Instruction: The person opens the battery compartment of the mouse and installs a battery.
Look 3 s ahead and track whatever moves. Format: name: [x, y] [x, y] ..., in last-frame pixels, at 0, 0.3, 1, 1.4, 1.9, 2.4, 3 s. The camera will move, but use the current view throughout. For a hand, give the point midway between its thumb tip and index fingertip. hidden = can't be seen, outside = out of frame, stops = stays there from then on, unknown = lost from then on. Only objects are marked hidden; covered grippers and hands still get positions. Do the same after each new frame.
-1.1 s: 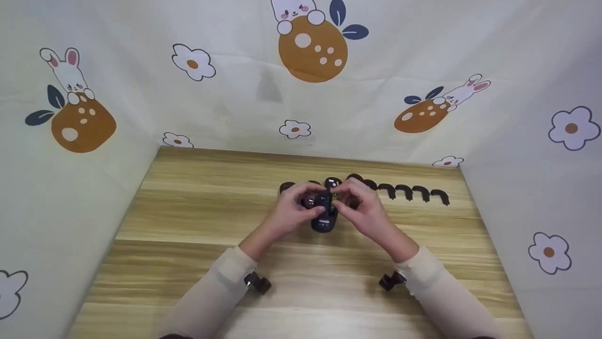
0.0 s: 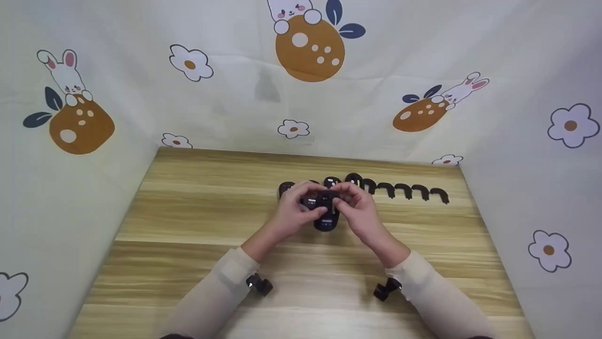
black wireless mouse: [325, 211] [325, 210] [314, 205] [301, 204] [286, 199] [271, 197] [266, 198]
green and yellow battery: [333, 204] [331, 204] [321, 200] [308, 198] [293, 194] [278, 191] [271, 193]
left hand: [323, 202] [321, 200] [311, 202] [296, 207] [281, 203] [266, 200] [262, 202]
right hand: [328, 198] [325, 199] [312, 209] [299, 206] [285, 203] [270, 201] [264, 202]

